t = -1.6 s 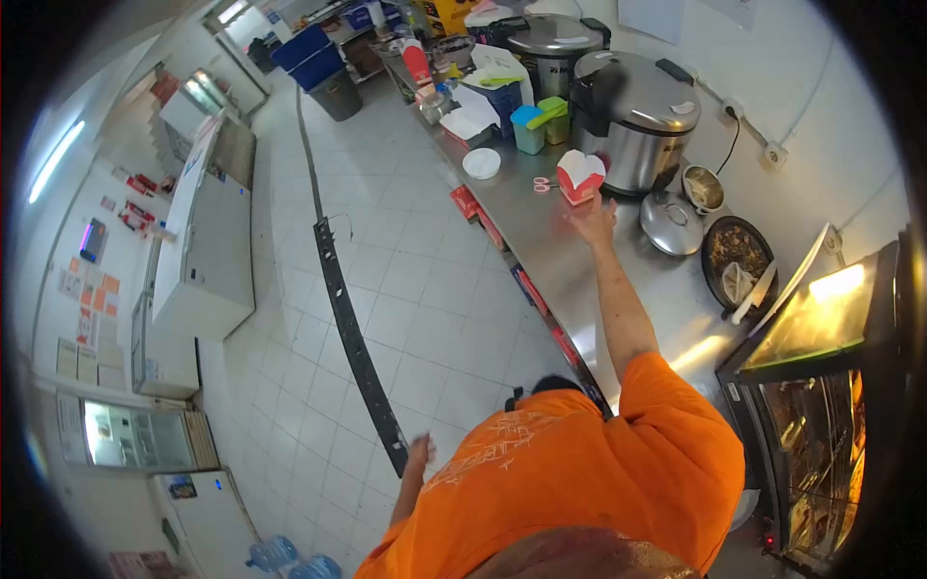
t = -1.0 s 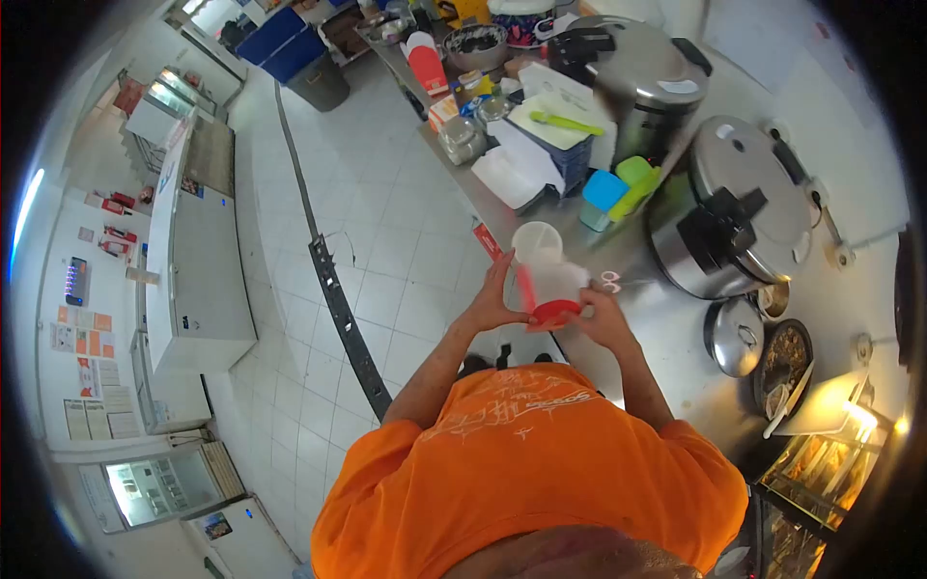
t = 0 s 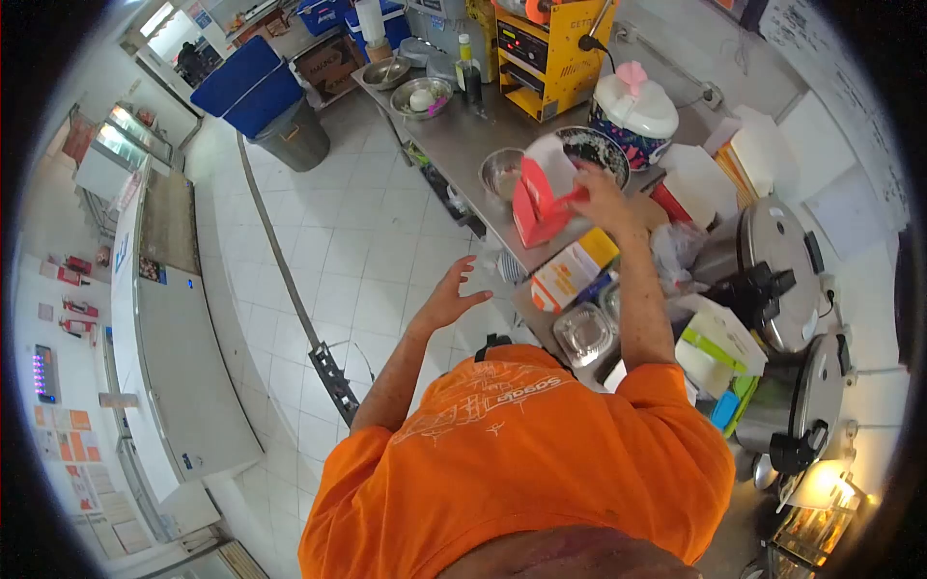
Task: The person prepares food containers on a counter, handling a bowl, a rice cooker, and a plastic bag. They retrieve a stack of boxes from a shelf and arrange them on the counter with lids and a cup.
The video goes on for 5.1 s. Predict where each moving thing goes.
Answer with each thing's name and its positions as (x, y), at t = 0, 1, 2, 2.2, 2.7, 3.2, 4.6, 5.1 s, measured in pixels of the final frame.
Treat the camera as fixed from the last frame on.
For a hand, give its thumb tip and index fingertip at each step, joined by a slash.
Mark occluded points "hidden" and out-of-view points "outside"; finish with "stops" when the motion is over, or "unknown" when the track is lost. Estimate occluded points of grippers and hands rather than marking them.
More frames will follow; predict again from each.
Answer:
small red and white paper carton: (547, 181) (550, 205) stops
steel bowl with a spoon: (385, 72) (385, 72) (375, 80) (364, 80) (382, 73) stops
steel bowl of chopped greens with a purple scoop: (422, 98) (422, 98) (422, 98) (422, 98) (422, 98) (423, 101) (663, 518) (700, 489)
left hand: (490, 297)/(475, 258) (417, 125)/(420, 136) (363, 95)/(366, 95) (353, 94)/(359, 95) (376, 80)/(384, 93) (396, 105)/(399, 105) (722, 474)/(731, 460) (798, 458)/(806, 440)
right hand: (569, 208)/(574, 191) (524, 153)/(532, 139) (485, 178)/(494, 194) (494, 174)/(502, 182) (489, 175)/(492, 188) (460, 202)/(460, 214) (642, 542)/(648, 551) (741, 515)/(742, 520)

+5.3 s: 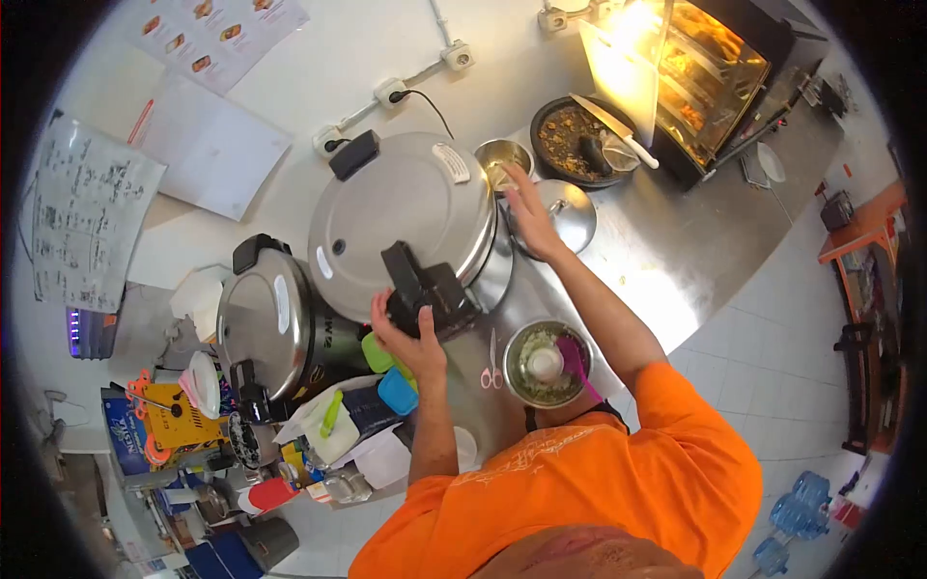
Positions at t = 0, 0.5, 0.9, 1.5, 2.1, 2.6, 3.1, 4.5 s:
steel bowl of chopped greens with a purple scoop: (546, 363) (546, 363) (546, 363) (549, 350) (496, 351) stops
large steel rice cooker: (408, 232) (385, 236) (386, 249) stops
pink-handled scissors: (491, 366) (491, 366) (491, 366) (488, 367) (451, 490) (412, 504) (458, 450) hidden
round white divided cup insert: (463, 447) (463, 447) (463, 447) (463, 447) (463, 447) (463, 447) (454, 445) (385, 495)
container with a blue lid: (400, 392) (400, 392) (400, 392) (400, 392) (396, 393) (379, 408) stops
left hand: (424, 306)/(381, 296) (388, 313)/(334, 308) (392, 343)/(355, 341) (497, 381)/(481, 373) (470, 489)/(464, 488) (430, 511)/(424, 508) (452, 487)/(437, 473) (270, 411)/(258, 390)
right hand: (507, 192)/(506, 168) (445, 198)/(453, 163) (502, 190)/(509, 177) (565, 314)/(564, 311) (408, 414)/(383, 398) (372, 441)/(366, 420) (445, 448)/(443, 451) (361, 509)/(363, 495)

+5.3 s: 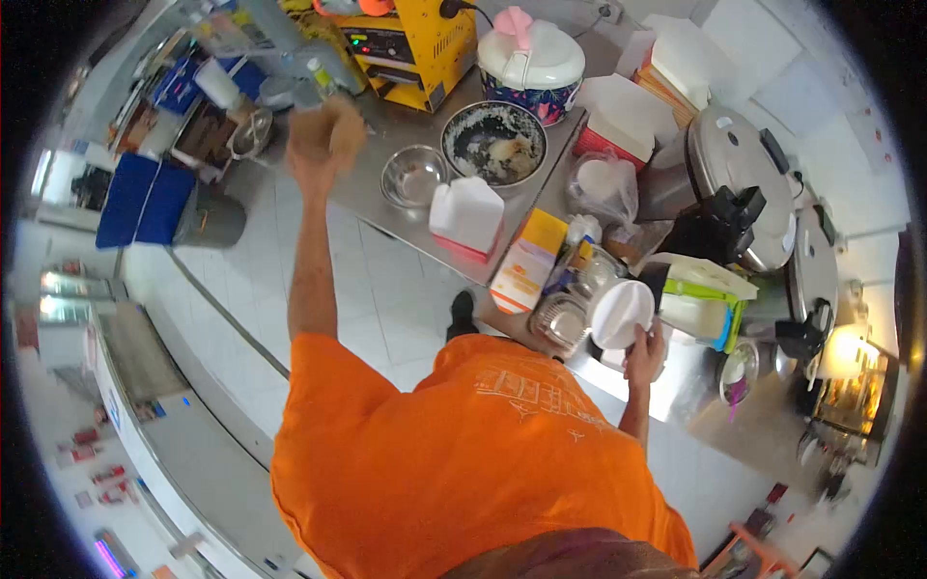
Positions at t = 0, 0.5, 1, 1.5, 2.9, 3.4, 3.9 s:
pink-handled scissors: hidden (619, 365) (598, 421) (645, 399) (701, 501) (695, 407) (696, 400)
round white divided cup insert: (621, 314) (618, 329) (586, 389) (628, 367) (735, 506) (682, 387) (681, 390)
brown paper trays: (326, 133) (344, 165) stops
clear plastic bag: (603, 185) (603, 185) (601, 212) (592, 190) (684, 425) (650, 429) (652, 423)
stack of blue and white paper cups: (598, 181) (598, 181) (593, 184) (587, 187) (711, 406) (676, 393) (674, 392)
left hand: (341, 150)/(303, 128) (425, 112)/(402, 80) (601, 186)/(623, 186) (593, 175)/(607, 176) (693, 425)/(703, 433) (657, 414)/(676, 414) (666, 401)/(678, 385)
right hand: (639, 322)/(646, 310) (627, 345)/(638, 339) (598, 408)/(606, 405) (641, 389)/(649, 382) (720, 505)/(720, 502) (692, 409)/(698, 404) (692, 406)/(700, 401)

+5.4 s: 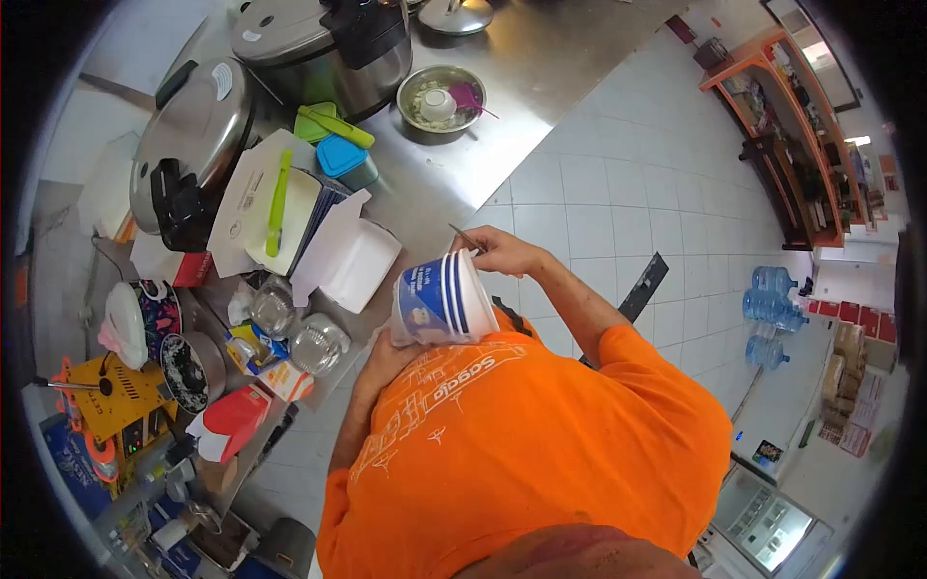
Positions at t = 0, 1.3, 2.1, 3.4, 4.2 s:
pink-handled scissors: (466, 240) (444, 191) stops
round white divided cup insert: (475, 294) (410, 198) stops
clear plastic bag: (413, 316) (448, 369) (340, 388) (349, 266) (207, 373)
stack of blue and white paper cups: (437, 298) (414, 201) stops
lime green tongs: (278, 201) (278, 201) (277, 197) (331, 136) (331, 136)
stack of navy boxes with white insides: (282, 213) (282, 213) (282, 213) (294, 212) (152, 311)
left hand: (428, 344)/(427, 330) (438, 396)/(443, 391) (351, 420)/(344, 405) (281, 247)/(301, 235) (169, 379)/(155, 364)
right hand: (468, 263)/(451, 252) (416, 170)/(420, 155) (292, 204)/(284, 196) (319, 202)/(323, 205) (182, 313)/(191, 302)

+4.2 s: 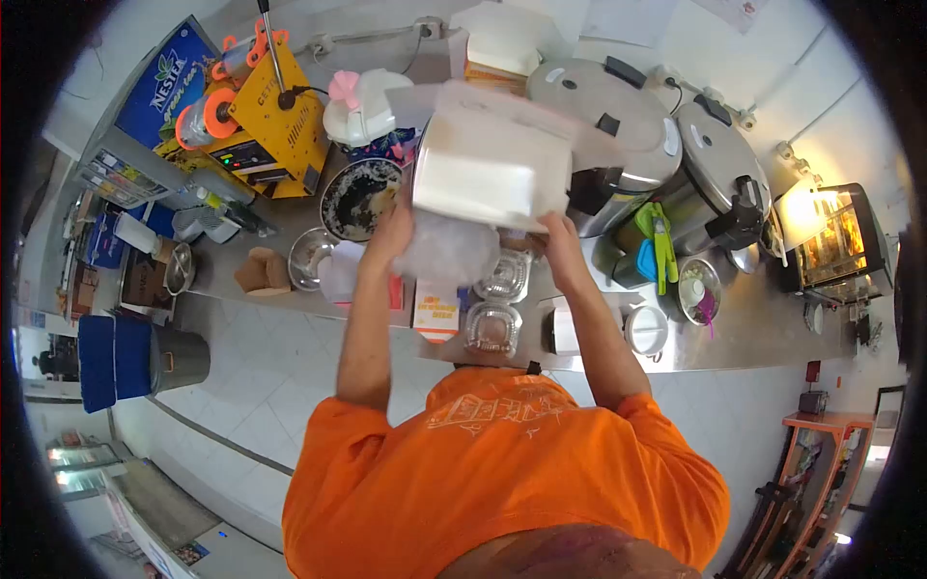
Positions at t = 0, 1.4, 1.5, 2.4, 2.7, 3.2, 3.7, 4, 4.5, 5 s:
clear plastic bag: (446, 249) (469, 364) (458, 345) (540, 321) (583, 343) (629, 370) (572, 328) (532, 279) (526, 271) (569, 286)
stack of navy boxes with white insides: (492, 162) (461, 172) stops
open red box with a white inside: (568, 330) (568, 330) (568, 330) (568, 330) (568, 330) (568, 297) (451, 200) (447, 200) (495, 199) (579, 213)
blue and yellow carton: (465, 270) (465, 270) (465, 270) (465, 270) (465, 270) (465, 270) (465, 270) (465, 270) (465, 270) (489, 282)
left hand: (410, 202)/(408, 175) (423, 378)/(446, 353) (415, 352)/(434, 339) (519, 291)/(546, 300) (552, 332)/(562, 334) (526, 301)/(524, 278) (410, 220)/(412, 210) (414, 219)/(415, 208) (436, 256)/(436, 248) (477, 270)/(468, 259)
right hand: (542, 216)/(536, 213) (474, 236)/(485, 227) (468, 241)/(482, 234) (542, 373)/(578, 306) (596, 353)/(604, 328) (643, 355)/(636, 357) (567, 311)/(567, 295) (523, 275)/(529, 235) (544, 267)/(537, 250) (579, 292)/(574, 272)

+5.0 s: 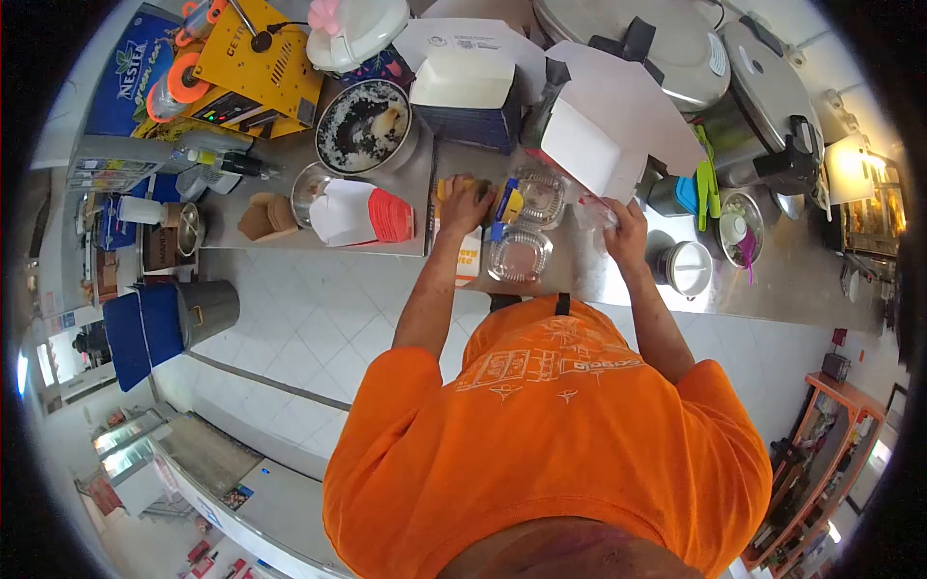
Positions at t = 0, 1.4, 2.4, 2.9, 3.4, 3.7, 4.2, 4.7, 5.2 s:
clear plastic bag: (597, 216) (639, 300) (635, 289) (631, 294) (562, 239) (505, 189) (542, 221) (577, 255) (609, 288)
stack of navy boxes with white insides: (465, 90) (465, 90) (465, 90) (465, 90) (465, 90) (465, 90) (456, 64) (462, 84) (454, 62)
open red box with a white inside: (608, 130) (690, 242) (670, 219) (666, 224) (499, 189) (470, 146) (476, 144) (504, 187) (637, 226)
blue and yellow carton: (505, 207) (626, 259) stops
yellow and white carton: (459, 239) (459, 239) (519, 200) (517, 192) (500, 211) (490, 222) stops
clear plastic clamshell container: (529, 226) (529, 226) (538, 249) (489, 272) stops
left hand: (492, 193)/(482, 180) (526, 219)/(467, 188) (541, 280)/(528, 219) (534, 210)/(513, 157) (539, 236)/(541, 205) (505, 263)/(502, 238) (510, 83)/(505, 79) (514, 103)/(492, 92) (511, 61)/(505, 58)
right hand: (608, 222)/(603, 200) (648, 310)/(654, 290) (646, 290)/(648, 276) (640, 298)/(641, 282) (575, 242)/(564, 223) (515, 191)/(515, 178) (516, 199)/(515, 192) (554, 238)/(549, 228) (621, 295)/(624, 280)

